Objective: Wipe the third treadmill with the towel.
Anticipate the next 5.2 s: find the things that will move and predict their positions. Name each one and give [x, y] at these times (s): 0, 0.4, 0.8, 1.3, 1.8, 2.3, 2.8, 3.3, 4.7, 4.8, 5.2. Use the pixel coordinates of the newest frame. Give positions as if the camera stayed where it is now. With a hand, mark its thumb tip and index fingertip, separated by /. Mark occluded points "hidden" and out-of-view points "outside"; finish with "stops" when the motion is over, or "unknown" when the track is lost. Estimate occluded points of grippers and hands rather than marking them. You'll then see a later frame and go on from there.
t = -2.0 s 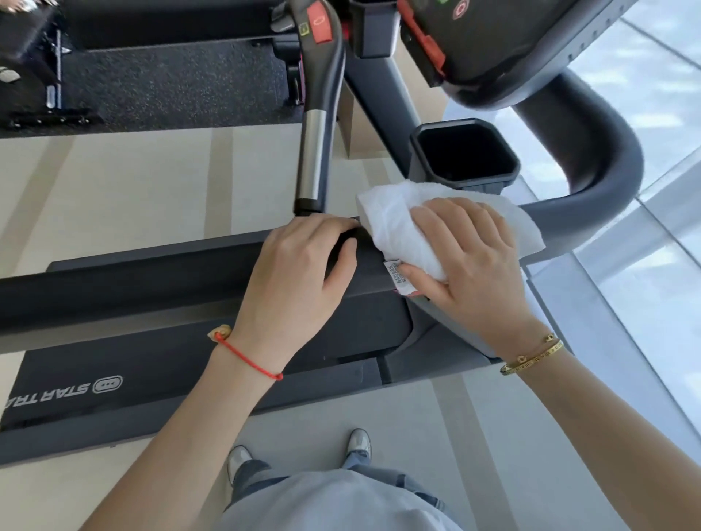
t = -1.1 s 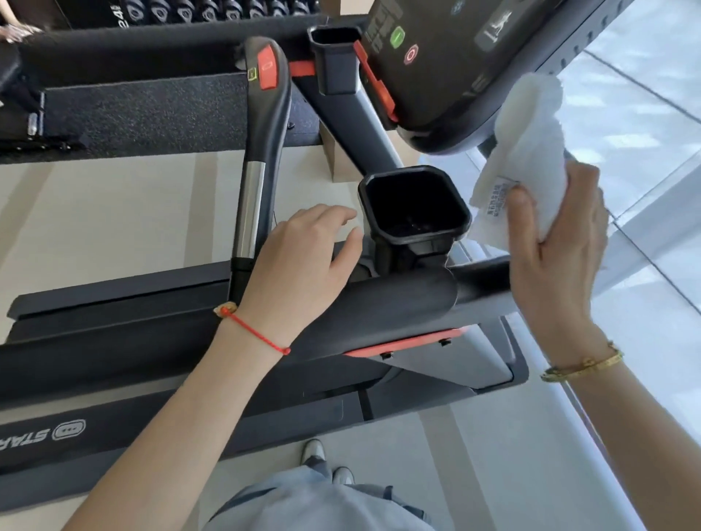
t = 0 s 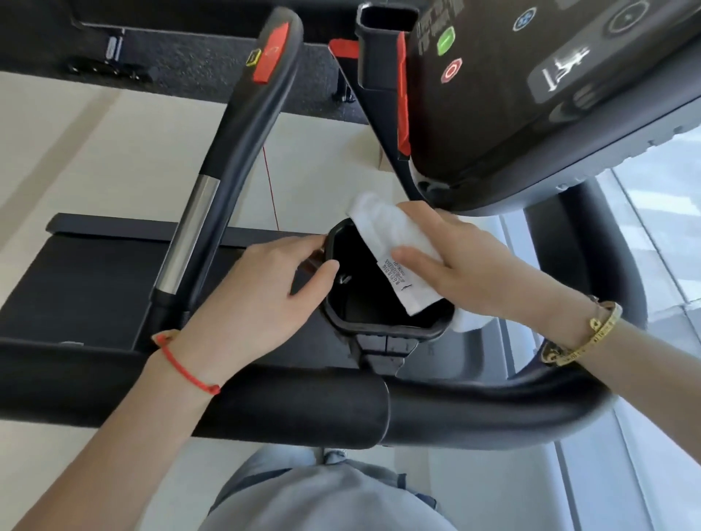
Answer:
white towel: [407, 254] [377, 242] [366, 238] [399, 243] [422, 264] [433, 283] [404, 301] [381, 317] [399, 291] [398, 293] [399, 298]
left hand: [335, 260]/[349, 242] [335, 258]/[338, 243] [331, 254]/[335, 235] [335, 253]/[344, 223] [335, 258]/[345, 229] [333, 260]/[349, 232] [333, 258]/[344, 225] [315, 246]/[339, 223] [332, 248]/[329, 215] [329, 244]/[327, 216] [327, 254]/[327, 217]
right hand: [395, 245]/[395, 203] [376, 241]/[373, 208] [369, 244]/[381, 226] [395, 249]/[408, 203] [413, 261]/[431, 246] [428, 290]/[445, 291] [409, 349]/[393, 291] [370, 356]/[379, 327] [377, 295]/[375, 307] [373, 298]/[377, 312] [380, 301]/[399, 318]

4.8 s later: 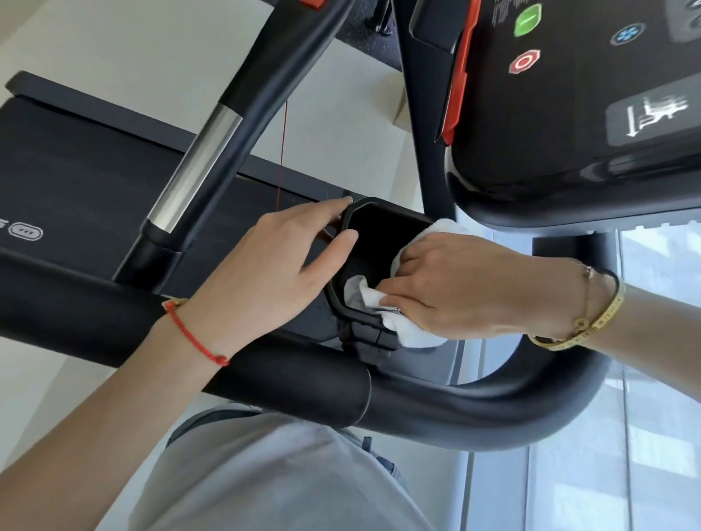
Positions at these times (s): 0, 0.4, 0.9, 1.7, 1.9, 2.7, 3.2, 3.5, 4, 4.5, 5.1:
white towel: [403, 290] [405, 297] [416, 288] [389, 225] [397, 230] [431, 333] [406, 347] [390, 338] [390, 282] [397, 293] [388, 300]
left hand: [353, 230]/[354, 193] [347, 238]/[353, 193] [353, 238]/[353, 205] [343, 237]/[358, 206] [346, 242]/[362, 206] [340, 234]/[367, 207] [334, 228]/[361, 202] [337, 229]/[361, 204] [335, 221]/[366, 205] [333, 222]/[363, 200] [337, 224]/[360, 194]
right hand: [381, 294]/[375, 299] [388, 300]/[396, 312] [454, 285]/[404, 278] [404, 247]/[388, 258] [402, 281]/[359, 253] [389, 280]/[384, 310] [352, 299]/[380, 328] [354, 327]/[356, 310] [410, 275]/[375, 250] [402, 312]/[380, 311] [388, 301]/[396, 306]

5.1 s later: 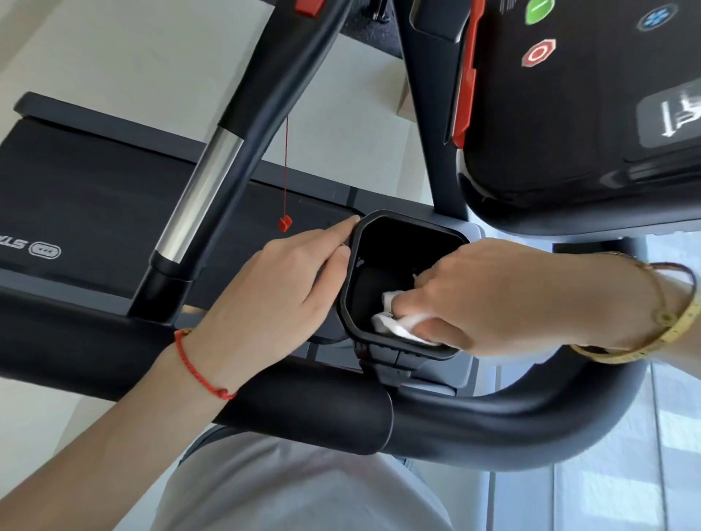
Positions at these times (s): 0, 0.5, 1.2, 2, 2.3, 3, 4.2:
white towel: [403, 317] [416, 266] [449, 315] [370, 319] [377, 312] [425, 301] [425, 243]
left hand: [346, 244]/[368, 208] [355, 254]/[365, 214] [350, 255]/[368, 217] [327, 248]/[368, 231] [325, 245]/[367, 229] [346, 241]/[375, 228] [351, 267]/[372, 228]
right hand: [404, 319]/[412, 322] [391, 261]/[387, 276] [400, 283]/[412, 292] [339, 260]/[358, 267] [343, 244]/[345, 281] [420, 312]/[385, 283] [443, 256]/[423, 223]

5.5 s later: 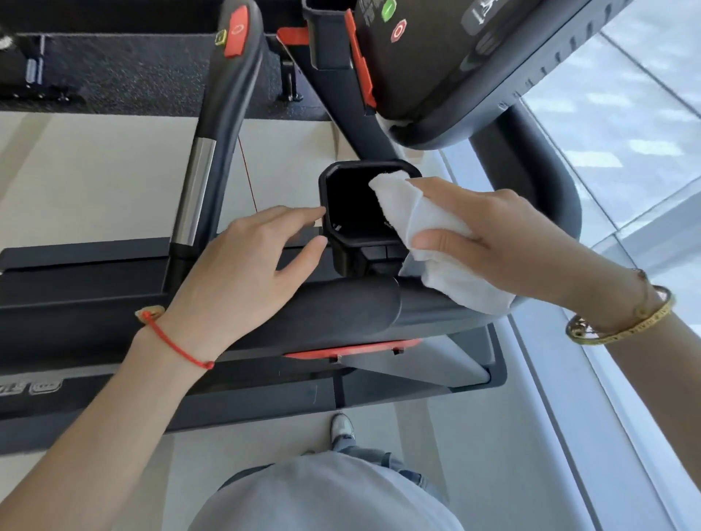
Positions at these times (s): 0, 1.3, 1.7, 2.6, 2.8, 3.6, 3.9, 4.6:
white towel: [433, 241] [345, 304] [255, 301] outside outside outside outside outside
left hand: [321, 236]/[325, 205] [277, 311]/[271, 307] [151, 300]/[173, 284] outside outside outside outside outside
right hand: [414, 231]/[398, 192] [309, 324]/[309, 269] [209, 319]/[227, 262] outside outside outside outside outside

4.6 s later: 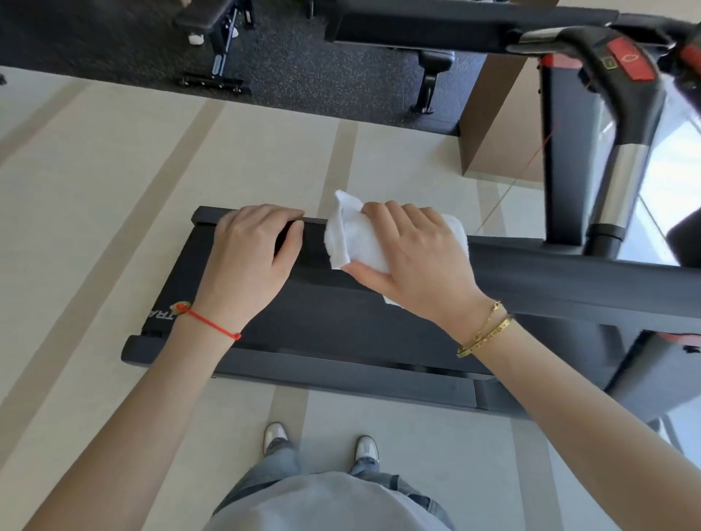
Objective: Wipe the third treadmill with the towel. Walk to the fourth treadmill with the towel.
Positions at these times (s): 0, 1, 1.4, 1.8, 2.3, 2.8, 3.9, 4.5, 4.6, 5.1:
white towel: [378, 241] [125, 274] [93, 268] [28, 264] outside outside outside [41, 14] [63, 12] outside
left hand: [293, 223]/[298, 220] outside/[16, 285] outside outside outside outside outside outside outside outside
right hand: [347, 249]/[378, 217] [102, 284]/[126, 260] [62, 281]/[88, 256] outside/[21, 254] outside outside outside [32, 5]/[53, 16] [55, 6]/[72, 15] outside

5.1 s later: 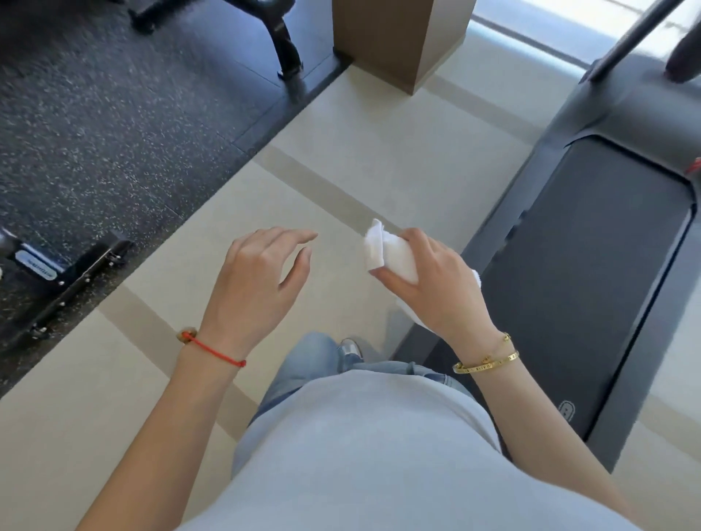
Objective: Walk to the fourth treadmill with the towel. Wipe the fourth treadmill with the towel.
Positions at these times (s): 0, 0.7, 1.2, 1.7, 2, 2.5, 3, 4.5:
white towel: [403, 263] [421, 64] [474, 2] outside outside outside outside outside
left hand: [304, 250]/[311, 239] [353, 14]/[362, 20] outside outside outside outside outside outside
right hand: [374, 265]/[402, 249] [402, 52]/[428, 61] outside/[482, 1] outside outside outside outside outside

